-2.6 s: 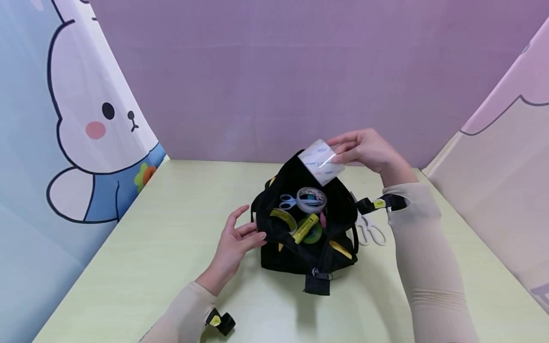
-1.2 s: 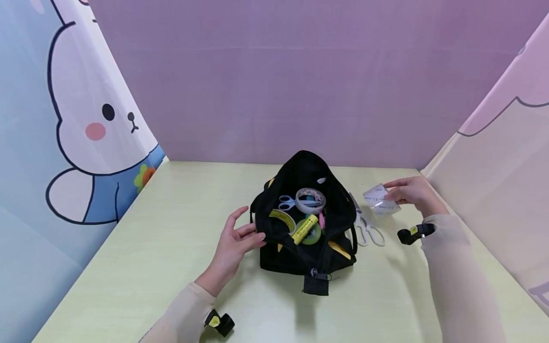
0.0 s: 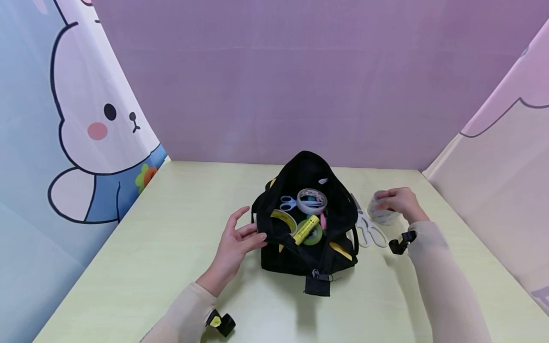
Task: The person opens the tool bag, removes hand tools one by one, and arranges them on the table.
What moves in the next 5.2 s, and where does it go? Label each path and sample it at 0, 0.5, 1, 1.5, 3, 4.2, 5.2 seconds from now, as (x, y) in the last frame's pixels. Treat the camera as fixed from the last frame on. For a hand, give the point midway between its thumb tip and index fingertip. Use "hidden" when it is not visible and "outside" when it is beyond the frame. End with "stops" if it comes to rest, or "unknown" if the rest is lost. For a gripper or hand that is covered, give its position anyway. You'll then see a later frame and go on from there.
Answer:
white tape roll with red-printed core: (311, 201) (311, 201) (311, 201) (311, 201) (310, 203) (306, 198) (308, 186)
right hand: (375, 201) (377, 190) (362, 161) (331, 151) (299, 205) (296, 197) (304, 182)

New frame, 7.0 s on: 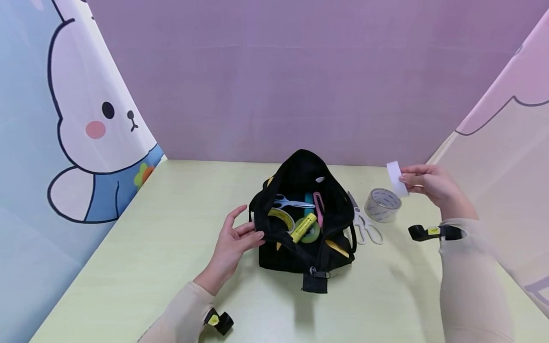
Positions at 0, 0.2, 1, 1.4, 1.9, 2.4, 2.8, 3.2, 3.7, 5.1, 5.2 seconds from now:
white tape roll with red-printed core: (397, 179) (407, 185) (413, 214) stops
right hand: (398, 176) (406, 182) (402, 209) (401, 212) (398, 207) (407, 188) (380, 160) (346, 146) (302, 159) (279, 213) (279, 213)

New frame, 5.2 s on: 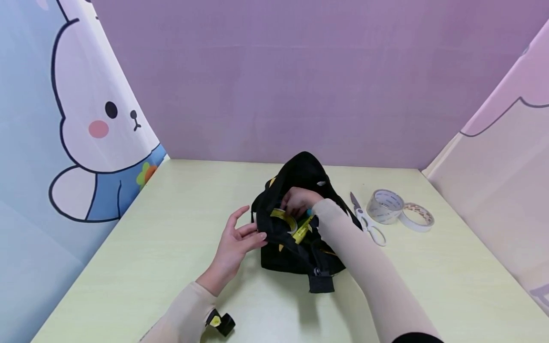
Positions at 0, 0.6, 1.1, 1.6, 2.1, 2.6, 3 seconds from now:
white tape roll with yellow core: (283, 221) (285, 220) (288, 215) (295, 210) (305, 201) (322, 189) (355, 172)
right hand: (282, 214) (285, 209) (290, 202) (298, 196) (311, 187) (332, 176) (369, 163)

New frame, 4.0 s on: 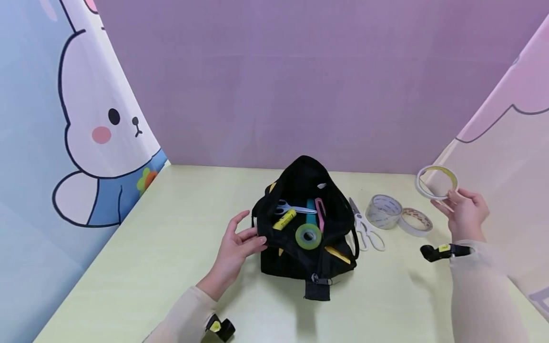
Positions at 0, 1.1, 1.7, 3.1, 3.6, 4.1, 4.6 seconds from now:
white tape roll with yellow core: (437, 183) (444, 223) stops
right hand: (452, 190) (454, 227) (452, 233) (361, 144) (315, 148) (287, 207) (293, 221)

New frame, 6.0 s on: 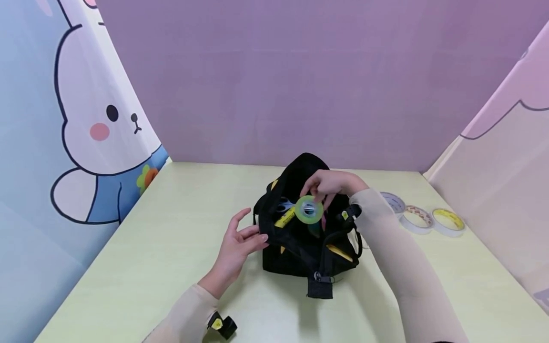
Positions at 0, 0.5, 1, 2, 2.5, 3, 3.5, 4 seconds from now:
small green tape roll: (309, 210) (318, 196) (359, 182) (390, 232) (384, 257) (382, 263) stops
right hand: (306, 199) (320, 186) (365, 177) (400, 229) (391, 250) (391, 257) (391, 259) (388, 238)

